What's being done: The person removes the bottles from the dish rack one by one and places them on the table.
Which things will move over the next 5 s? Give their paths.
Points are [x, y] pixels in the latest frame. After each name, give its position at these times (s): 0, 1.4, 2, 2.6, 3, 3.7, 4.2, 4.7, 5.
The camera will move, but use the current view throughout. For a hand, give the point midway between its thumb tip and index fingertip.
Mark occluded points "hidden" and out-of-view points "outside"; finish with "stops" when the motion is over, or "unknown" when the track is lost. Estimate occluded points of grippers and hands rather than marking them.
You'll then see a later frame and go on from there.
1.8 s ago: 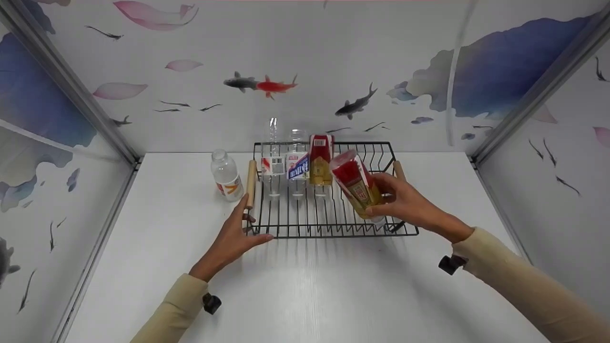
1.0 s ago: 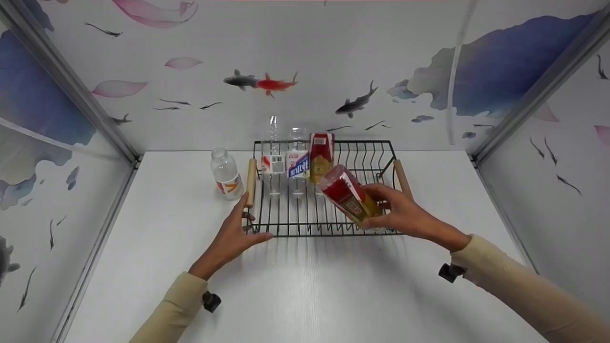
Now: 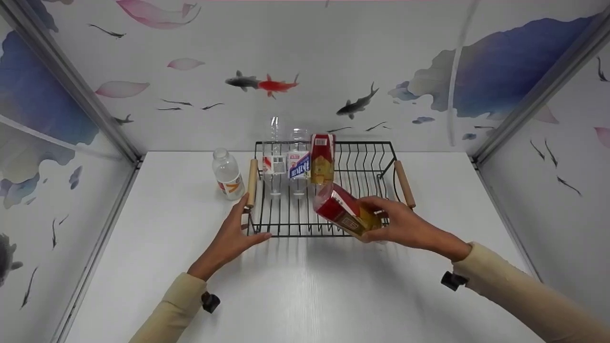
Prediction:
red and gold labeled plastic bottle: [348, 212] [345, 224] [342, 228] [338, 234] [338, 237] [333, 243] [333, 246] stops
left hand: [266, 212] [276, 217] [291, 226] [305, 233] [313, 235] [328, 244] [334, 248] stops
right hand: [360, 221] [358, 231] [355, 233] [352, 238] [351, 239] [347, 245] [347, 249] stops

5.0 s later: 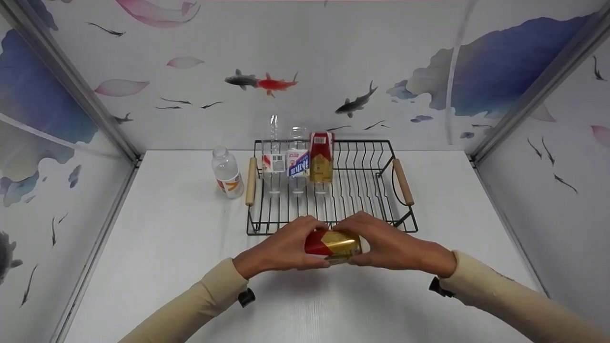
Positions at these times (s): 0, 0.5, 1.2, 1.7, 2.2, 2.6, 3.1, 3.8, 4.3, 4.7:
red and gold labeled plastic bottle: [330, 245] [330, 247] [328, 245] [320, 242] [308, 236] [295, 231] [274, 223] [251, 219] [231, 214] [217, 212]
left hand: [334, 247] [333, 252] [328, 249] [321, 248] [309, 242] [297, 238] [280, 229] [256, 222] [238, 217] [223, 216]
right hand: [343, 248] [341, 250] [339, 247] [342, 240] [345, 230] [346, 226] [349, 218] [353, 211] [357, 205] [356, 203]

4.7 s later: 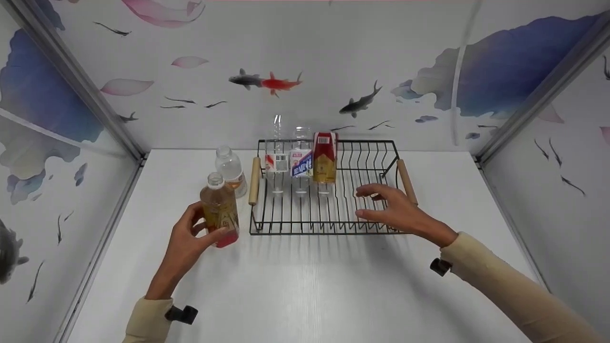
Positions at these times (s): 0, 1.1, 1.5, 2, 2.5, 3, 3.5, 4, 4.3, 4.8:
red and gold labeled plastic bottle: [220, 212] [203, 208] stops
left hand: [226, 215] [208, 211] [208, 207] [208, 205] [209, 207] [206, 207] [205, 209] [204, 224] [213, 226] [225, 226]
right hand: [360, 204] [363, 200] [364, 199] [365, 199] [364, 197] [363, 193] [360, 188] [363, 186] [364, 183] [367, 179]

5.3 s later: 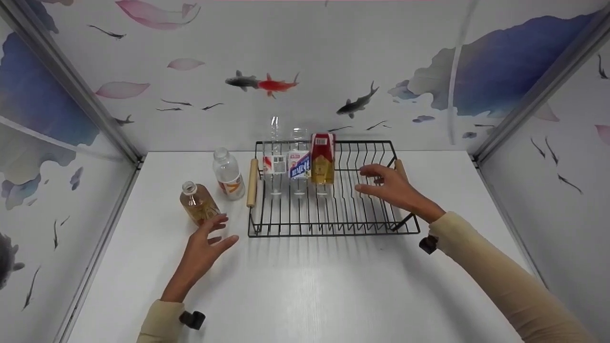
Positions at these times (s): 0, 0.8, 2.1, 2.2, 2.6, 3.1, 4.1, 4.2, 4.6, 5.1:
red and gold labeled plastic bottle: [322, 161] [322, 161] [322, 161] [322, 161] [323, 160] [323, 161] [331, 160] [332, 161] [333, 166] [342, 166]
left hand: [239, 225] [256, 216] [263, 212] stops
right hand: [362, 180] [353, 174] [337, 169] [336, 169] [332, 170] [330, 172] [340, 170] [341, 170] [345, 175] [353, 176]

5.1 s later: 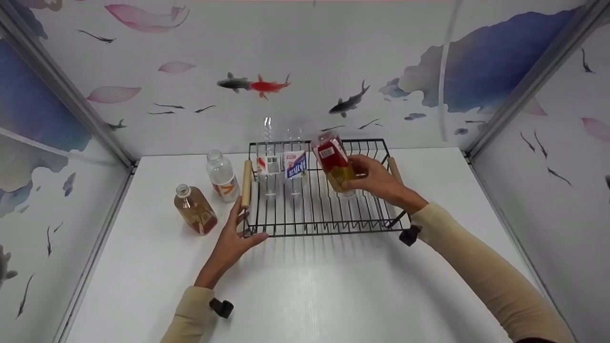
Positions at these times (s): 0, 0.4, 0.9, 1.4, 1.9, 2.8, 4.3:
red and gold labeled plastic bottle: [335, 165] [342, 165] [343, 167] [345, 171] [345, 176] [341, 191] [335, 204]
right hand: [346, 174] [352, 175] [356, 177] [357, 180] [358, 187] [356, 199] [352, 211]

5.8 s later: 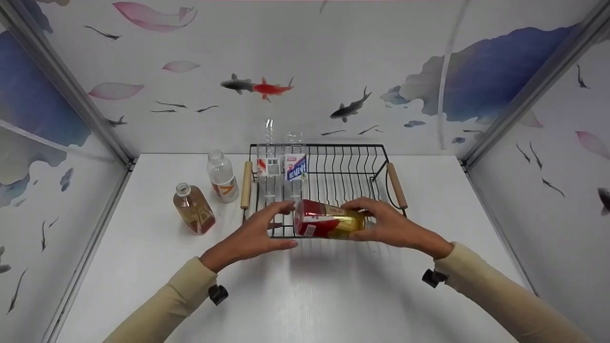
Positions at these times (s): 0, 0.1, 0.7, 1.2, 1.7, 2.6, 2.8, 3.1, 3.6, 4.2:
red and gold labeled plastic bottle: [330, 221] [329, 222] [328, 227] [326, 230] [326, 233] [327, 240] [328, 238] [326, 238] [322, 235] [329, 247]
left hand: [302, 222] [304, 222] [315, 227] [320, 232] [322, 235] [325, 242] [325, 242] [323, 243] [320, 242] [329, 256]
right hand: [348, 225] [348, 225] [347, 228] [345, 230] [344, 233] [343, 235] [344, 234] [345, 225] [354, 200] [356, 193]

